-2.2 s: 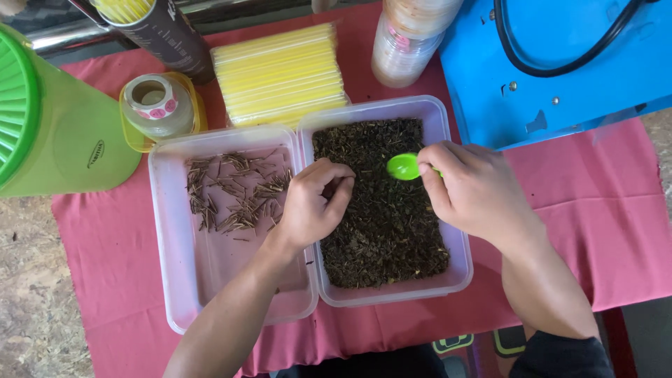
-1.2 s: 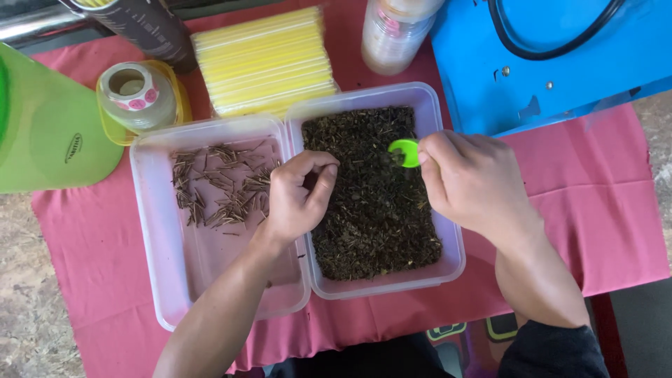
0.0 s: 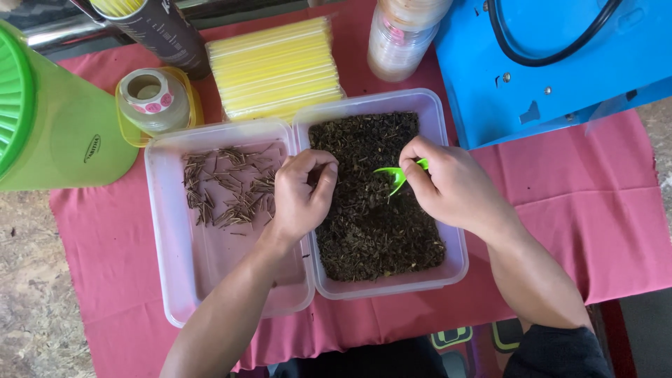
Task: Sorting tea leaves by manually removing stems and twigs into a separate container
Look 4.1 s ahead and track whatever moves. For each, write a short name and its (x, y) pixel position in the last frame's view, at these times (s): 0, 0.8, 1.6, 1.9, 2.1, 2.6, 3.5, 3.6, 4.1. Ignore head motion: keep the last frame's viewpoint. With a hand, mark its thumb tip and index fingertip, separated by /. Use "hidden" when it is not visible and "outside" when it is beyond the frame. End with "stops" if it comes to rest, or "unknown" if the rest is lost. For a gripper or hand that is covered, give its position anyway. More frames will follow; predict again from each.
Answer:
green plastic spoon: (402, 173) (417, 153) (406, 147) (386, 165) (395, 164) (371, 164) (410, 136) (407, 131) (397, 174)
left hand: (333, 165)/(339, 164) (335, 166)/(342, 168) (328, 163)/(337, 162) (315, 157)/(327, 158) (317, 158)/(329, 158) (328, 168)/(330, 149) (327, 167)/(333, 153) stops
right hand: (406, 163)/(408, 170) (428, 147)/(423, 147) (420, 146)/(411, 146) (395, 168)/(388, 169) (407, 163)/(397, 165) (384, 172)/(376, 164) (417, 144)/(413, 141) (417, 143)/(414, 141) (389, 176)/(386, 190)

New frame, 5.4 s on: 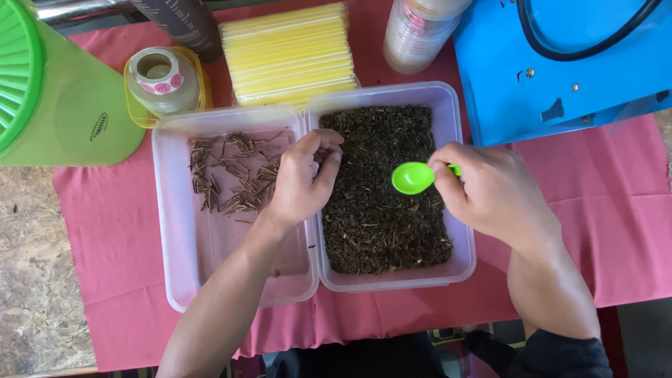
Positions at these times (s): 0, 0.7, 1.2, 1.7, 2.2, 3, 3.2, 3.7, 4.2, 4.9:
green plastic spoon: (425, 175) (431, 159) (430, 214) (417, 188) (416, 168) (414, 146) (426, 155) (422, 187) (414, 154) (431, 158)
left hand: (336, 152)/(342, 141) (344, 158)/(346, 149) (344, 156)/(346, 150) (329, 146)/(340, 150) (328, 144)/(340, 148) (339, 147)/(342, 148) (340, 150)/(344, 147) (350, 163)/(350, 151) (347, 154)/(350, 152) (347, 154)/(350, 152)
right hand: (439, 158)/(439, 171) (444, 166)/(451, 169) (438, 210)/(446, 216) (421, 176)/(416, 191) (435, 149)/(425, 165) (432, 142)/(422, 147) (440, 146)/(445, 159) (431, 165)/(435, 178) (425, 141)/(424, 148) (445, 146)/(451, 153)

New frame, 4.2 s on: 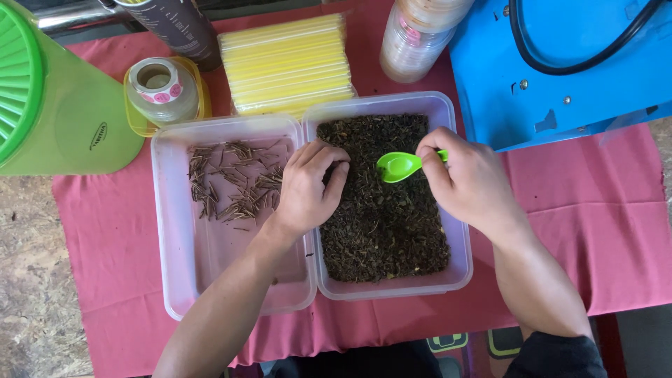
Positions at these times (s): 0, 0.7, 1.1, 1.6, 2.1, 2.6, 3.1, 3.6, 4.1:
green plastic spoon: (412, 163) (428, 167) (399, 181) (419, 160) (409, 187) (405, 163) (394, 163) (415, 154) (425, 178)
left hand: (345, 163)/(348, 161) (345, 163)/(348, 161) (333, 158)/(344, 157) (346, 169)/(356, 168) (350, 167)/(351, 163) (344, 164)/(354, 159) (332, 157)/(343, 152) (330, 155)/(340, 149) (340, 176)/(344, 161)
right hand: (422, 150)/(421, 157) (442, 155)/(448, 161) (392, 167)/(396, 174) (425, 148)/(422, 159) (418, 166)/(415, 174) (419, 159)/(413, 162) (404, 164)/(411, 174) (432, 156)/(431, 159) (438, 170)/(436, 175)

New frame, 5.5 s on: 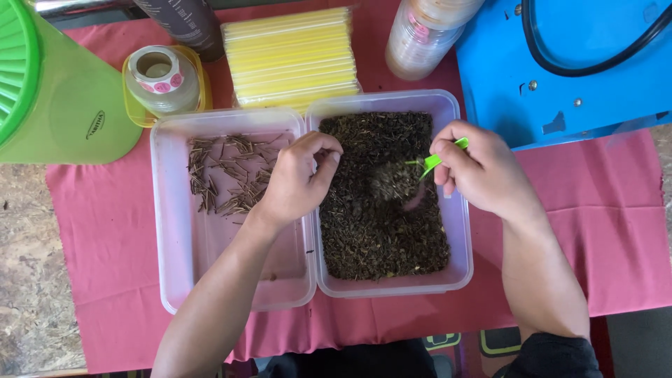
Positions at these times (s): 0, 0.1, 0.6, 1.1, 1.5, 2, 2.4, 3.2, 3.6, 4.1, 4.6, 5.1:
green plastic spoon: (432, 162) (425, 159) (412, 149) (413, 156) (432, 172) (414, 186) (405, 184) (354, 212) (350, 204) (369, 189) (415, 162) (356, 216)
left hand: (333, 152)/(342, 152) (331, 150)/(338, 148) (328, 148)/(336, 143) (334, 155)/(338, 144) (348, 175)/(347, 147) (338, 160)/(344, 144) (328, 152)/(339, 142) (320, 144)/(333, 138) stops
right hand: (438, 146)/(432, 160) (435, 144)/(429, 156) (434, 139)/(428, 147) (433, 154)/(429, 156) (445, 161)/(449, 163) (426, 180)/(417, 184) (413, 187)/(403, 191) (378, 205)/(360, 210) (364, 198)/(354, 203) (384, 191)/(372, 189) (437, 164)/(425, 155) (371, 221)/(363, 216)

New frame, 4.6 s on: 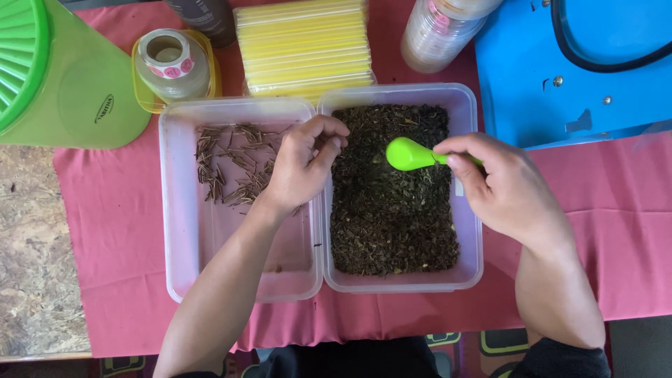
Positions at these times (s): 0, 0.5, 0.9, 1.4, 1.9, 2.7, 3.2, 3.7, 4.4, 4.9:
green plastic spoon: (428, 158) (366, 210) (360, 216) (406, 172) (383, 234) (368, 200) (419, 163) (445, 153) (431, 113) (401, 115)
left hand: (334, 141)/(349, 135) (336, 138)/(346, 131) (339, 139)/(348, 131) (338, 139)/(348, 131) (338, 140)/(347, 132) (329, 141)/(347, 137) (325, 146)/(346, 141) (343, 151)/(354, 148) (356, 151)/(362, 147) (361, 153)/(362, 148)
right hand: (452, 160)/(439, 150) (381, 216)/(373, 211) (378, 214)/(372, 215) (423, 178)/(418, 183) (400, 232)/(395, 240) (385, 202)/(382, 200) (438, 170)/(440, 162) (457, 165)/(461, 149) (423, 122)/(441, 106) (405, 118)/(405, 107)

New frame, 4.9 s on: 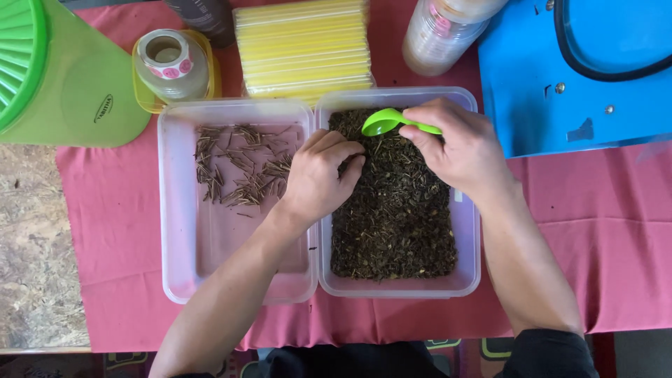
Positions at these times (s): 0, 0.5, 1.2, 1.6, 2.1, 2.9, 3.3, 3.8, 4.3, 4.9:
green plastic spoon: (399, 120) (393, 138) (397, 135) (397, 137) (402, 136) (421, 139) (428, 137) (398, 162) (410, 141) (384, 149)
thin brown tea stem: hidden hidden (371, 163) (373, 164) (370, 161) (361, 154) (354, 146) hidden hidden hidden
left hand: (360, 156)/(361, 152) (364, 163)/(364, 155) (364, 166)/(366, 159) (364, 165)/(367, 162) (363, 159)/(367, 158) (356, 155)/(360, 154) (345, 146)/(349, 146) (271, 174)/(275, 167) (339, 172)/(339, 167) (350, 164)/(348, 161)
right hand: (402, 123)/(403, 112) (399, 128)/(403, 128) (407, 119)/(406, 129) (406, 123)/(405, 131) (412, 124)/(410, 131) (431, 128)/(434, 137) (441, 120)/(442, 131) (408, 146)/(404, 151) (416, 136)/(416, 134) (389, 144)/(391, 143)

